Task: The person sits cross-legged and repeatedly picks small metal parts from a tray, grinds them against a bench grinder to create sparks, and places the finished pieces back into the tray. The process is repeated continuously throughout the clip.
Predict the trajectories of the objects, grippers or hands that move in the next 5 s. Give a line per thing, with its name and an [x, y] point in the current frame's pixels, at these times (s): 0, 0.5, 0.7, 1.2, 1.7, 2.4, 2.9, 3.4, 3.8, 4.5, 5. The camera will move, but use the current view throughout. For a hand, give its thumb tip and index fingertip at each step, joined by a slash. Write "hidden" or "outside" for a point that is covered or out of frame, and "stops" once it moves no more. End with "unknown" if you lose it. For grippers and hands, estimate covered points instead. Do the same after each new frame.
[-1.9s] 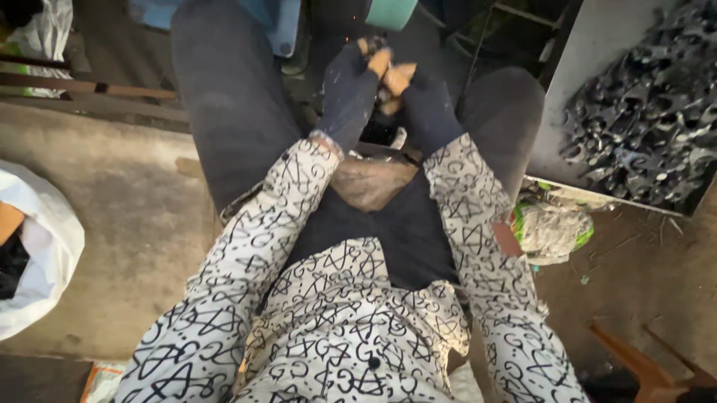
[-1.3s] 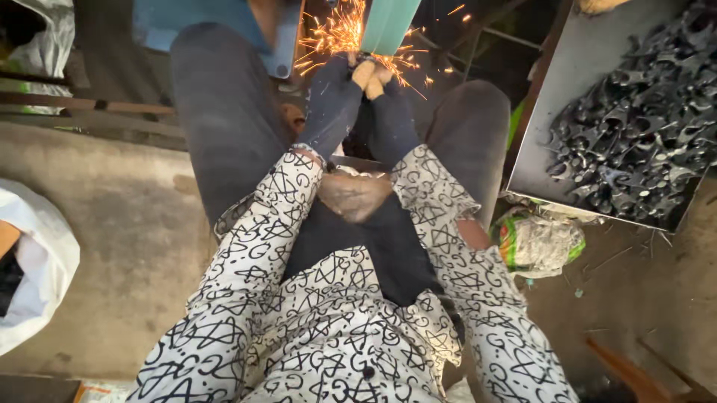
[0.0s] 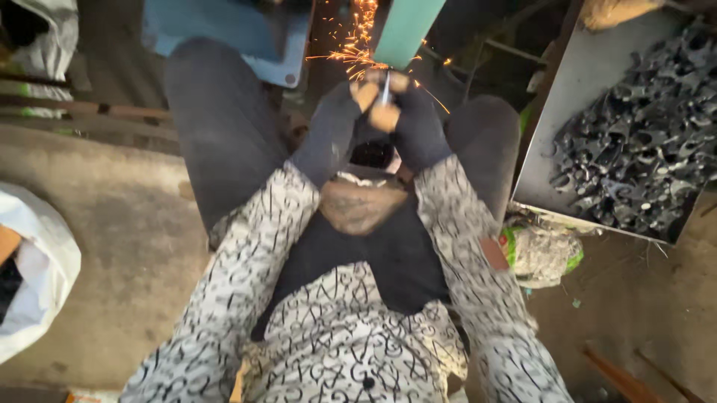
small dark forked metal part: [385, 87] [387, 83] [385, 72] [384, 73] hidden hidden hidden hidden hidden hidden hidden
small dark forked metal part: hidden hidden hidden hidden [552, 120] [398, 101] [402, 71] [378, 81] [358, 57] [404, 75] [380, 71]
left hand: [372, 88]/[377, 89] [362, 100]/[384, 105] [372, 83]/[392, 85] [377, 79]/[376, 79] [415, 139]/[406, 121] [392, 101]/[387, 101] [400, 82]/[400, 81] [370, 81]/[373, 74] [353, 60]/[356, 62] [404, 78]/[407, 91] [380, 78]/[383, 82]
right hand: [373, 111]/[372, 77] [379, 103]/[375, 81] [383, 84]/[376, 78] [384, 83]/[381, 75] [540, 122]/[555, 117] [417, 103]/[428, 90] [412, 73]/[414, 65] [386, 92]/[381, 90] [363, 76]/[360, 74] [404, 96]/[398, 96] [373, 99]/[373, 85]

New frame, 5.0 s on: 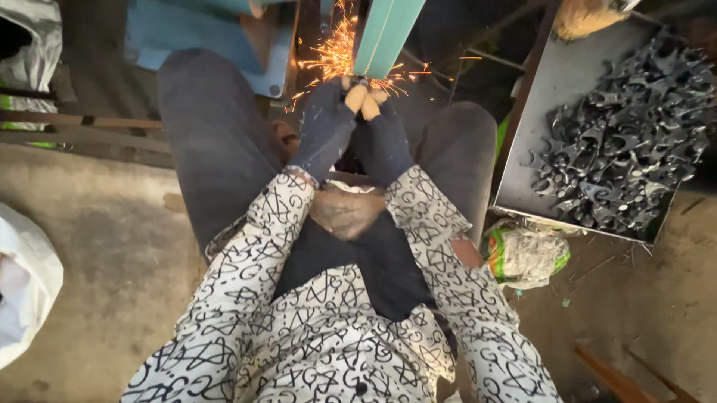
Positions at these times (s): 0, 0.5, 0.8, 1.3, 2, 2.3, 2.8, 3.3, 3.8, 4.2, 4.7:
small dark forked metal part: [362, 82] [344, 78] [365, 102] [365, 103] [366, 87] [372, 96] hidden hidden hidden hidden hidden
small dark forked metal part: hidden hidden hidden hidden hidden hidden hidden [541, 104] [363, 110] [374, 85] [384, 88]
left hand: [362, 88]/[365, 92] [337, 87]/[341, 86] [361, 111]/[358, 111] [354, 99]/[359, 104] [349, 94]/[370, 96] [358, 90]/[366, 89] [380, 131]/[370, 113] [398, 145]/[392, 131] [360, 107]/[368, 109] [372, 88]/[377, 95] [371, 93]/[368, 87]
right hand: [356, 108]/[356, 95] [352, 92]/[351, 89] [352, 131]/[358, 95] [350, 125]/[356, 90] [365, 99]/[361, 90] [369, 113]/[367, 92] [495, 96]/[516, 76] [525, 110]/[537, 96] [359, 129]/[355, 129] [382, 94]/[377, 94] [386, 93]/[384, 86]

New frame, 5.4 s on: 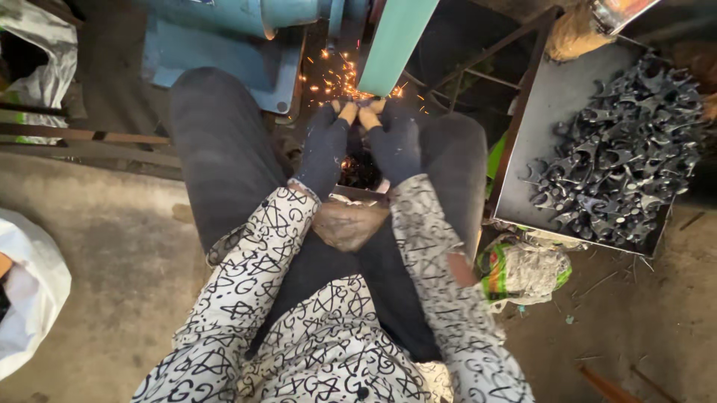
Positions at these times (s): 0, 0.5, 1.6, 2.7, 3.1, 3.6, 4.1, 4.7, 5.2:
small dark forked metal part: [358, 103] [387, 101] [348, 100] [371, 126] [368, 103] [366, 102] hidden hidden hidden
small dark forked metal part: hidden hidden hidden hidden hidden hidden [566, 114] [355, 123] [376, 102]
left hand: [348, 108]/[353, 112] [385, 107]/[389, 116] [344, 106]/[348, 108] [358, 121]/[375, 125] [357, 101]/[375, 102] [364, 105]/[362, 103] [398, 166]/[390, 155] [343, 118]/[347, 114] [366, 108]/[377, 110]
right hand: [363, 114]/[365, 110] [391, 120]/[383, 119] [357, 110]/[353, 113] [359, 138]/[361, 109] [366, 112]/[365, 121] [373, 112]/[369, 108] [562, 118]/[569, 97] [364, 137]/[364, 133] [380, 112]/[374, 112]

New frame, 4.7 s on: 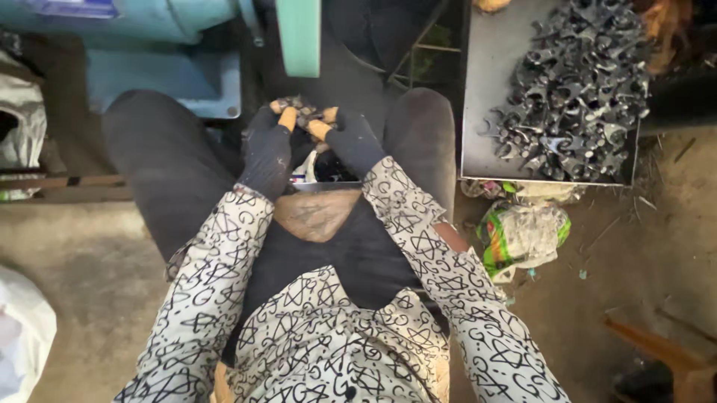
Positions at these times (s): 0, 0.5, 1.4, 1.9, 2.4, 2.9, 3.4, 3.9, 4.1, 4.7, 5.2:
small dark forked metal part: [304, 112] [318, 86] [301, 82] [311, 106] [328, 85] [319, 87] [304, 101] [314, 95] [317, 112] [312, 86] [308, 83]
left hand: [290, 109]/[294, 105] [308, 93]/[320, 94] [290, 80]/[292, 79] [298, 107]/[302, 106] [324, 89]/[330, 100] [312, 90]/[315, 97] [302, 104]/[300, 106] [303, 100]/[311, 101] [306, 106]/[311, 113] [327, 108]/[326, 106] [303, 90]/[304, 94]
right hand: [315, 123]/[316, 120] [325, 96]/[320, 98] [303, 93]/[298, 90] [314, 113]/[317, 103] [332, 100]/[327, 104] [322, 95]/[316, 98] [306, 120]/[306, 101] [306, 117]/[302, 87] [304, 137]/[308, 96] [315, 93]/[312, 89] [311, 94]/[312, 86]

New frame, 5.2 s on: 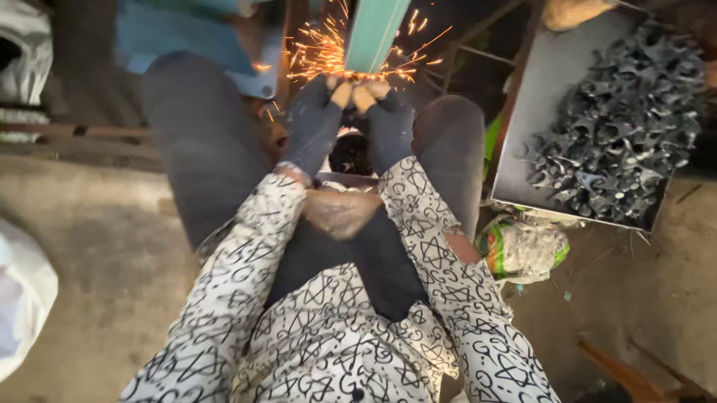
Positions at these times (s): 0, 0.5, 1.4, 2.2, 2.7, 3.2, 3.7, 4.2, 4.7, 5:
small dark forked metal part: hidden [536, 141] [342, 118] [379, 82] [364, 92] [340, 72] [362, 94] [354, 79] [350, 79] [348, 96]
left hand: [350, 85]/[348, 87] [388, 143]/[380, 128] [337, 100]/[354, 113] [370, 91]/[375, 92] [354, 93]/[351, 85] [330, 75]/[334, 71] [366, 92]/[369, 96] [354, 83]/[353, 88] [342, 84]/[343, 87] [340, 99]/[339, 95]
right hand: [358, 90]/[358, 81] [523, 160]/[527, 137] [347, 123]/[352, 115] [384, 86]/[381, 78] [371, 98]/[367, 91] [340, 85]/[342, 79] [370, 110]/[363, 114] [359, 101]/[350, 95] [353, 92]/[352, 88] [345, 116]/[348, 93]

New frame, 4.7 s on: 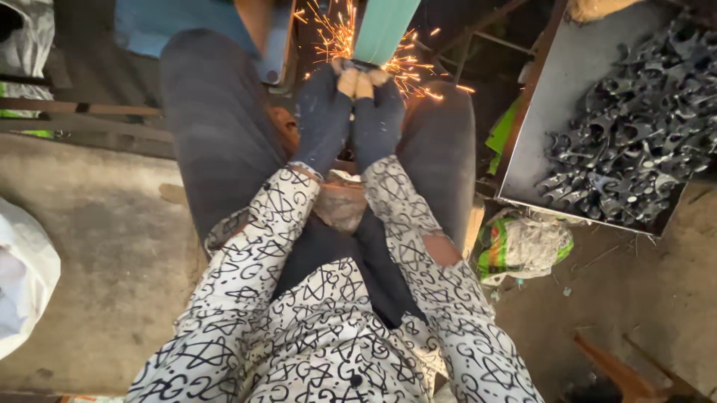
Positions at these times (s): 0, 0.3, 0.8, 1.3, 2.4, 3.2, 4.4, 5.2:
small dark forked metal part: [358, 66] [356, 85] [367, 79] [369, 84] hidden hidden hidden hidden
small dark forked metal part: hidden hidden hidden hidden [583, 120] [352, 102] [356, 71] [361, 80]
left hand: [350, 72]/[351, 74] [347, 87]/[346, 83] [354, 79]/[363, 76] [351, 88]/[369, 96] [377, 140]/[364, 118] [344, 101]/[347, 98] [348, 74]/[357, 71] [363, 88]/[365, 83]
right hand: [361, 80]/[360, 76] [352, 105]/[356, 81] [359, 93]/[356, 69] [361, 90]/[355, 74] [553, 132]/[569, 103] [361, 111]/[364, 107] [365, 86]/[356, 83] [375, 105]/[370, 104]

